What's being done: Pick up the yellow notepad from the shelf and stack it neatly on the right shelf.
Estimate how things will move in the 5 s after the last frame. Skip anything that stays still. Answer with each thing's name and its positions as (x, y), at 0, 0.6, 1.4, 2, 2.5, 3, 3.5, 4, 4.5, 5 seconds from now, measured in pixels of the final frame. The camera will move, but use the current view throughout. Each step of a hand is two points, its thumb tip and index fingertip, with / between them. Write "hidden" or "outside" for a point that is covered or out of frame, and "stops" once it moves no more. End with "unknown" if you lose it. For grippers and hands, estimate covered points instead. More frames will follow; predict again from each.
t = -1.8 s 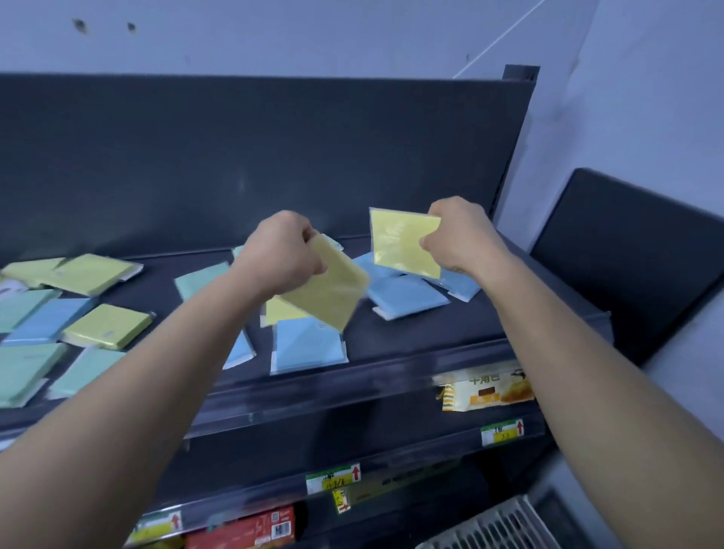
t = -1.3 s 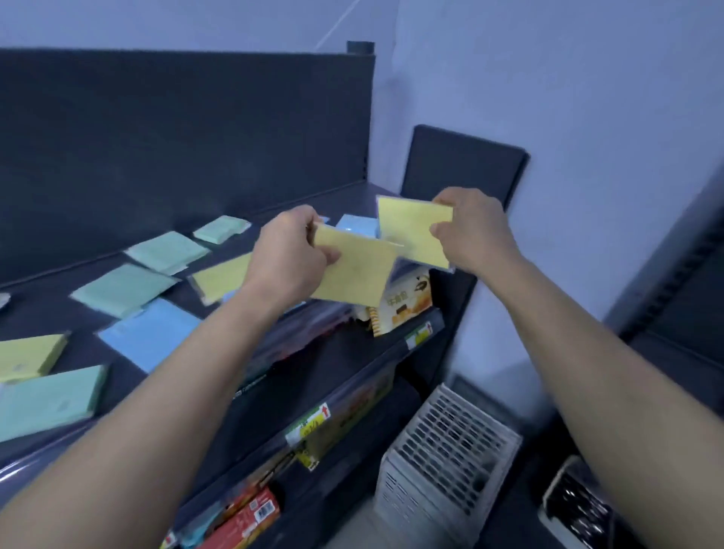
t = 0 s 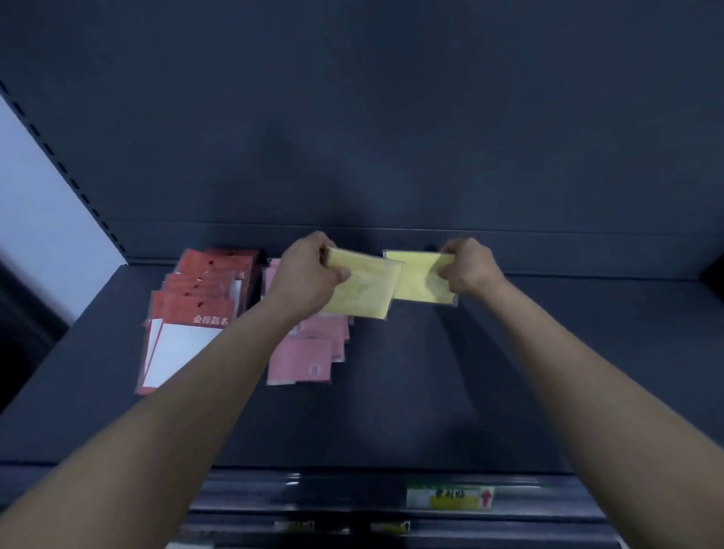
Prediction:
yellow notepad: (362, 284) (409, 281) hidden hidden hidden hidden hidden hidden hidden hidden
left hand: (346, 267)/(335, 259) (384, 281)/(379, 269) (67, 213)/(75, 194) unknown
right hand: (449, 268)/(438, 259) (461, 261)/(458, 265) (153, 180)/(154, 170) unknown

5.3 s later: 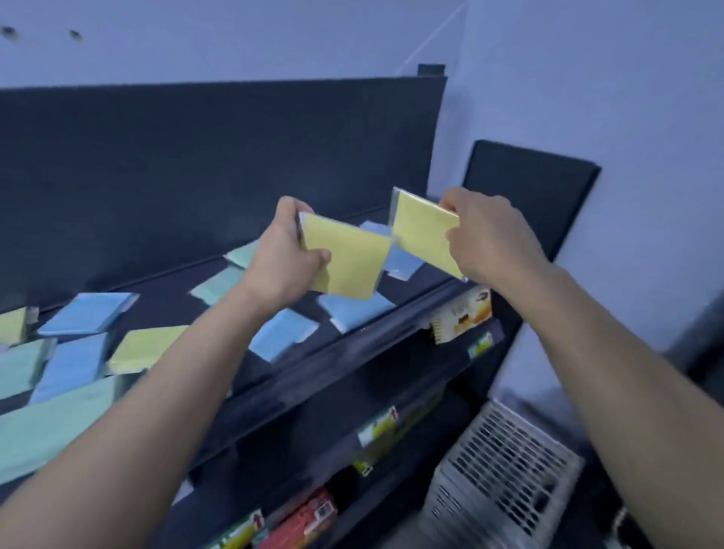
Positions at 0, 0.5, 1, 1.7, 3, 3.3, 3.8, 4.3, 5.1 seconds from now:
yellow notepad: (427, 232) outside hidden outside hidden hidden hidden hidden hidden
yellow notepad: (345, 257) outside outside outside outside stops
left hand: (324, 246)/(314, 220) outside outside outside outside outside (437, 344)/(427, 309) (21, 420)/outside outside
right hand: (465, 224)/(444, 208) outside unknown

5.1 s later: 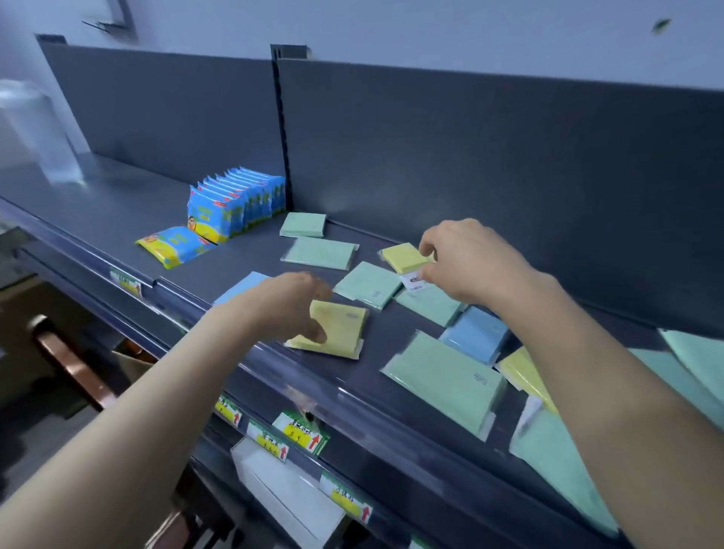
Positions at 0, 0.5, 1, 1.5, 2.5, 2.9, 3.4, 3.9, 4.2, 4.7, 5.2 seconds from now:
yellow notepad: (331, 328) (327, 290) (336, 245) (358, 245) (541, 448) hidden hidden hidden hidden hidden hidden
yellow notepad: (444, 263) (444, 263) (438, 261) (431, 265) outside hidden hidden hidden hidden hidden hidden
left hand: (325, 337)/(330, 294) (332, 289)/(323, 269) (338, 241)/(340, 231) (357, 240)/(358, 231) (564, 418)/(567, 401) unknown
right hand: (435, 265)/(431, 251) (444, 240)/(448, 236) (433, 262)/(451, 260) (408, 264)/(448, 258) outside unknown

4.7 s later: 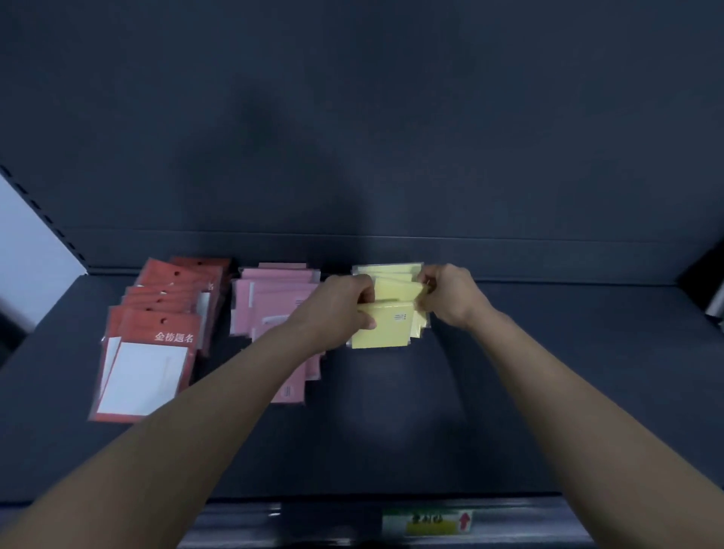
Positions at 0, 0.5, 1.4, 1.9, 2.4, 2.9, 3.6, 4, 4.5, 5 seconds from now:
yellow notepad: (382, 325) (399, 322) hidden hidden hidden hidden hidden hidden hidden hidden
left hand: (374, 322)/(370, 306) (395, 309)/(386, 281) unknown
right hand: (421, 306)/(417, 296) (435, 257)/(426, 249) unknown

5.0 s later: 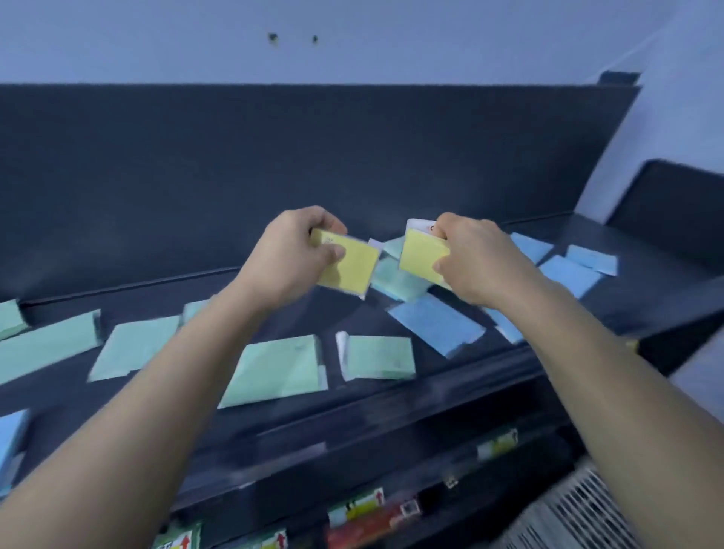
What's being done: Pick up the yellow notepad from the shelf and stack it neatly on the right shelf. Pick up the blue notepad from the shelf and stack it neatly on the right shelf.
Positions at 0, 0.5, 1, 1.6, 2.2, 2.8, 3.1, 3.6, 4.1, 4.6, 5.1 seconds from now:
small yellow notepad: (425, 256) outside hidden hidden hidden hidden hidden hidden hidden hidden hidden
small yellow notepad: (347, 264) outside hidden hidden hidden hidden hidden hidden hidden hidden hidden
blue notepad: (505, 325) (505, 325) (505, 325) (505, 325) (505, 325) (505, 325) (505, 325) (505, 325) (505, 325) (512, 318) (532, 269)
left hand: (339, 242)/(344, 231) outside unknown
right hand: (448, 257)/(439, 240) outside unknown

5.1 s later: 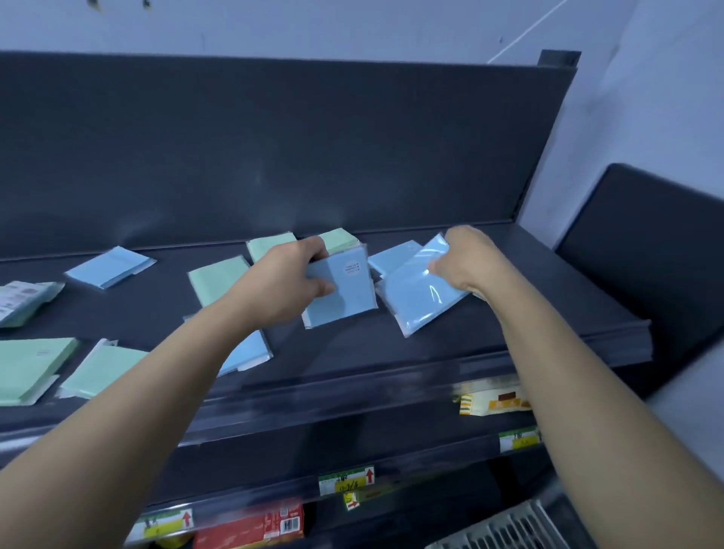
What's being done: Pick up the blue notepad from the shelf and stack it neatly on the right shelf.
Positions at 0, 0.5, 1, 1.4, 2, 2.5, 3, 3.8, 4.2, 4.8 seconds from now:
blue notepad: (338, 286) (439, 395) hidden hidden hidden hidden hidden hidden hidden hidden
blue notepad: (423, 285) (575, 371) hidden hidden hidden hidden hidden hidden hidden hidden
left hand: (332, 279)/(322, 272) (438, 375)/(427, 369) unknown
right hand: (443, 262)/(449, 263) (606, 359)/(621, 360) unknown

